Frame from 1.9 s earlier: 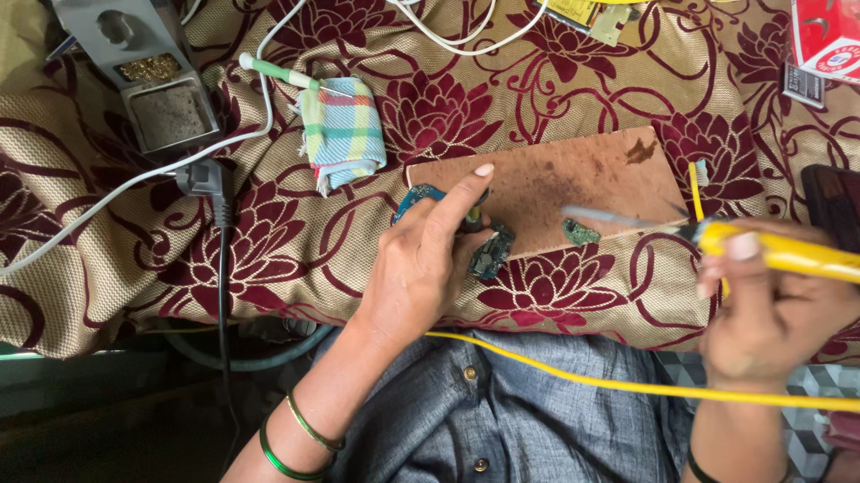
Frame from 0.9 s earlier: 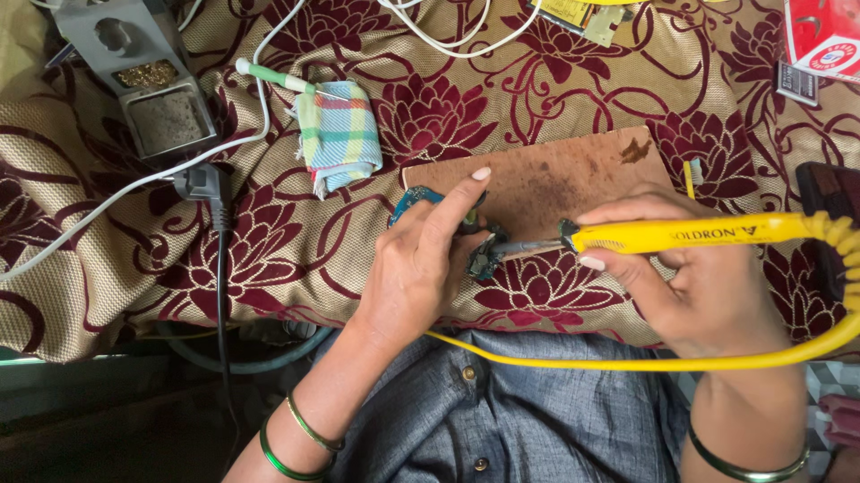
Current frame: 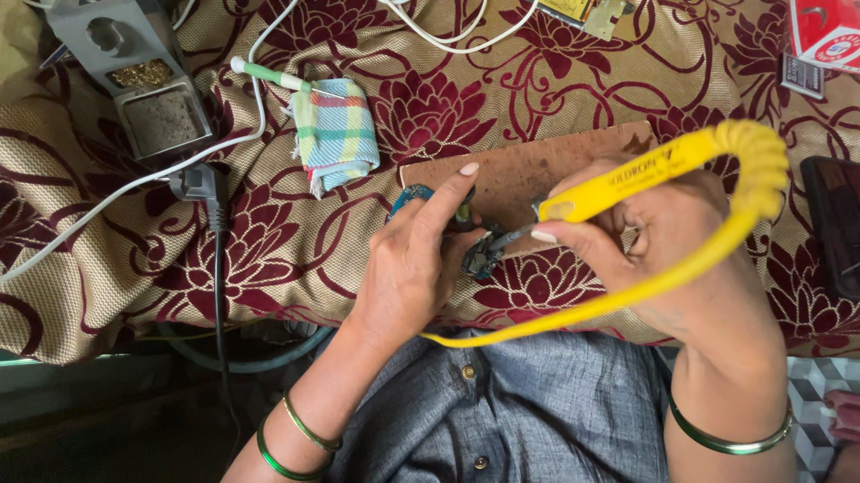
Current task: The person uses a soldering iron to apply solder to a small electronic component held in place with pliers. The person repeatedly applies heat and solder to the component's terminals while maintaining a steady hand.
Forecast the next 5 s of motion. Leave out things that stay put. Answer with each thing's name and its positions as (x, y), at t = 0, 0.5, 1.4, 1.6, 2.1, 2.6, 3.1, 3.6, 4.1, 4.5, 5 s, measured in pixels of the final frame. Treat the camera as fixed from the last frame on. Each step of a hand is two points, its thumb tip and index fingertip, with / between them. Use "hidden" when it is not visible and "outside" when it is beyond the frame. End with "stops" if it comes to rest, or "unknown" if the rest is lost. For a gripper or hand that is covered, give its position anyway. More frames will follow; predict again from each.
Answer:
yellow soldering iron: (605, 189) (625, 186) (663, 240) (660, 240) (640, 218) (614, 185) (601, 174) (593, 182) (577, 196) (603, 167) (640, 194)
left hand: (479, 234)/(465, 167) (476, 235)/(465, 167) (476, 233)/(470, 164) (477, 232)/(471, 165) (478, 234)/(470, 166) (476, 231)/(452, 180) (477, 233)/(455, 178) (475, 233)/(456, 177) (475, 232)/(456, 176) (474, 230)/(452, 172) (476, 230)/(451, 170)
right hand: (551, 230)/(560, 218) (564, 221)/(590, 210) (615, 233)/(617, 229) (611, 233)/(615, 227) (579, 220)/(586, 220) (556, 217)/(573, 210) (547, 215)/(569, 204) (533, 219)/(562, 203) (532, 239)/(534, 217) (539, 201)/(576, 208) (569, 215)/(596, 232)

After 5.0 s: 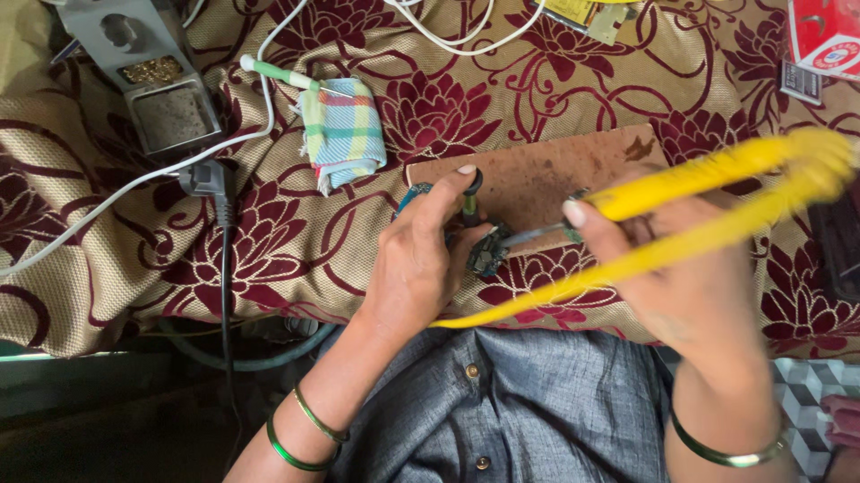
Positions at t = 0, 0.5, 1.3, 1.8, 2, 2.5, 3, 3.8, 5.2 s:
yellow soldering iron: (645, 193) (664, 248) (639, 237) (626, 219) (615, 223) (623, 178) (615, 182) (642, 207) (621, 204)
right hand: (575, 213)/(601, 230) (611, 250)/(614, 232) (579, 249)/(589, 236) (566, 240)/(581, 236) (552, 246)/(571, 241) (559, 207)/(584, 210) (541, 209)/(576, 220) (575, 207)/(603, 231) (553, 203)/(604, 241)

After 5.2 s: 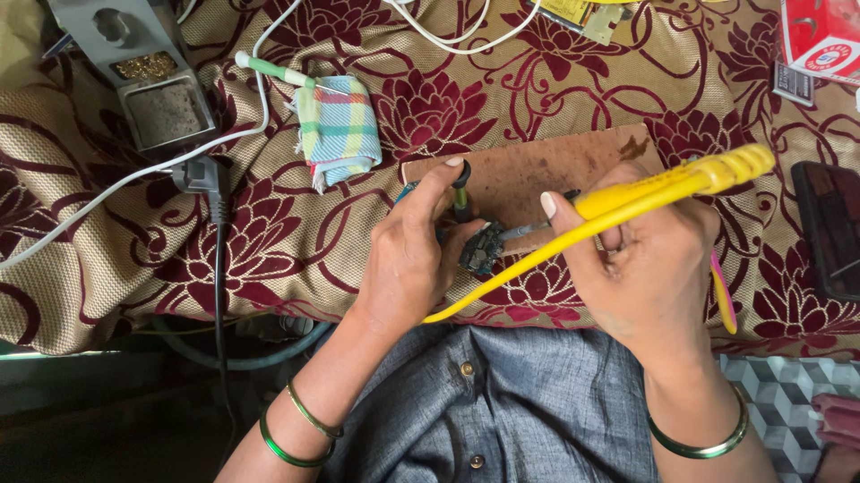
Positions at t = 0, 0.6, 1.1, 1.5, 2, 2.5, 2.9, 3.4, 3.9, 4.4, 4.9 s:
yellow soldering iron: (615, 200) (638, 187) (607, 167) (599, 155) (606, 169) (607, 154) (648, 162) (650, 162) (623, 166) (612, 154) (618, 145)
black and green screwdriver: (461, 196) (461, 195) (459, 196) (458, 195) (471, 201) (475, 204) (477, 207) (471, 203) (468, 200) stops
left hand: (476, 223)/(448, 161) (477, 222)/(446, 160) (475, 224)/(449, 163) (474, 222)/(447, 162) (480, 226)/(472, 167) (485, 232)/(503, 169) (479, 229)/(488, 166) (479, 229)/(479, 163) (478, 229)/(474, 157) (472, 227)/(465, 154) (470, 226)/(460, 152)
right hand: (548, 198)/(598, 236) (571, 183)/(598, 219) (546, 210)/(555, 204) (549, 191)/(575, 194) (556, 214)/(558, 200) (549, 192)/(579, 174) (590, 173)/(600, 185) (592, 167)/(606, 185) (562, 196)/(587, 191) (556, 198)/(567, 184) (560, 177)/(587, 182)

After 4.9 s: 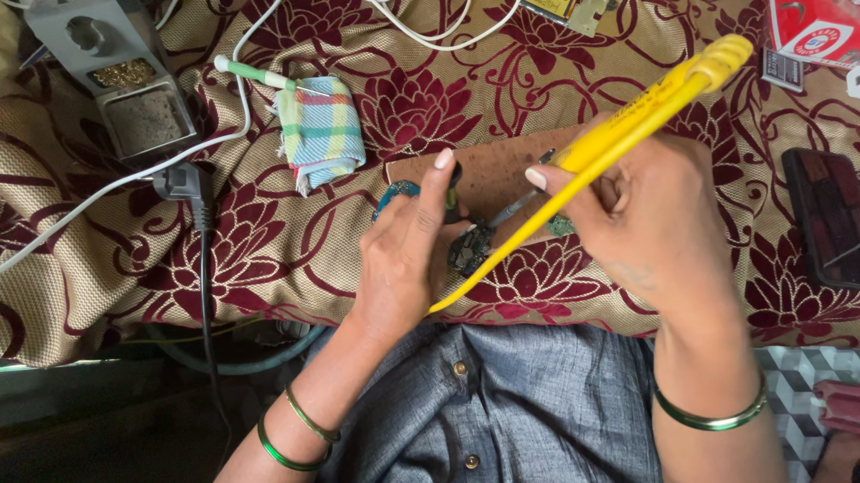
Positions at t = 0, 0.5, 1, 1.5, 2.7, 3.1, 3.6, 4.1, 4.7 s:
yellow soldering iron: (599, 142) (592, 143) (658, 201) (662, 256) (642, 245) (627, 244) (615, 260) (648, 262) (631, 254)
right hand: (543, 176)/(570, 180) (533, 175)/(561, 179) (611, 193)/(622, 217) (619, 241)/(625, 243) (591, 234)/(595, 236) (567, 250)/(575, 246) (551, 255)/(568, 256) (602, 245)/(609, 248) (572, 248)/(579, 247)

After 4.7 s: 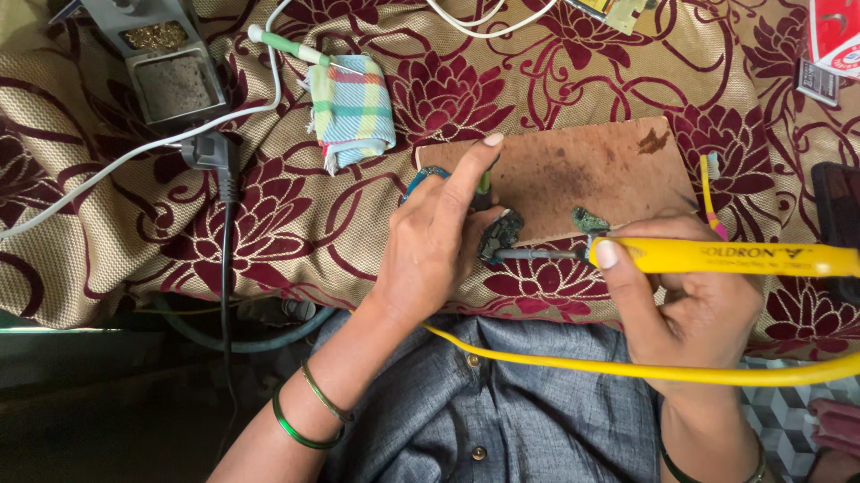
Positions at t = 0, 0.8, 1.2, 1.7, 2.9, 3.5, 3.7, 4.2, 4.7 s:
yellow soldering iron: (672, 256) (608, 215) (643, 223) (688, 310) (637, 252) (654, 254) (649, 253) (619, 242) (670, 274)
left hand: (496, 212)/(488, 140) (493, 215)/(484, 140) (491, 215)/(479, 139) stops
right hand: (610, 246)/(617, 245) (541, 243)/(563, 233) (580, 225)/(599, 233) (641, 287)/(643, 285) (566, 252)/(582, 250) (593, 243)/(601, 246) (586, 240)/(593, 240) (552, 246)/(570, 247) (609, 260)/(617, 257)

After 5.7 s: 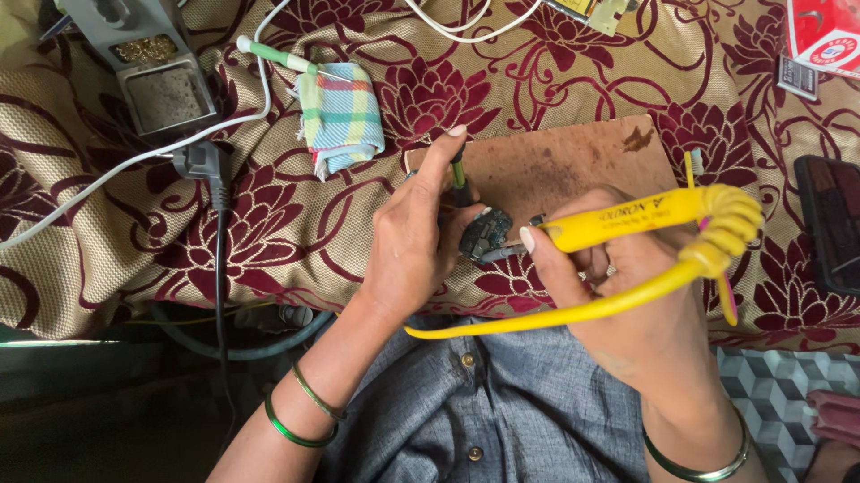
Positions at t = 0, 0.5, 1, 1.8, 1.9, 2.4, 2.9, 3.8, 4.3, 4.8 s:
yellow soldering iron: (602, 224) (589, 225) (589, 231) (678, 219) (676, 222) (664, 220) (656, 212) (674, 209) (656, 211) (633, 196)
black and green screwdriver: (458, 174) (457, 174) (458, 174) (460, 175) (459, 176) (459, 176) (461, 179) (463, 181) (467, 190) (462, 190)
left hand: (478, 212)/(452, 132) (475, 211)/(451, 133) (476, 210)/(453, 131) (479, 211)/(452, 131) (478, 210)/(451, 132) (478, 212)/(453, 134) (479, 213)/(456, 135) (480, 209)/(459, 140) (484, 209)/(472, 145) (481, 212)/(466, 145)
right hand: (532, 235)/(556, 243) (520, 239)/(556, 251) (526, 255)/(552, 247) (644, 216)/(648, 225) (638, 208)/(644, 223) (617, 208)/(624, 222) (593, 216)/(609, 216) (622, 197)/(632, 203) (601, 203)/(613, 211) (568, 203)/(583, 206)

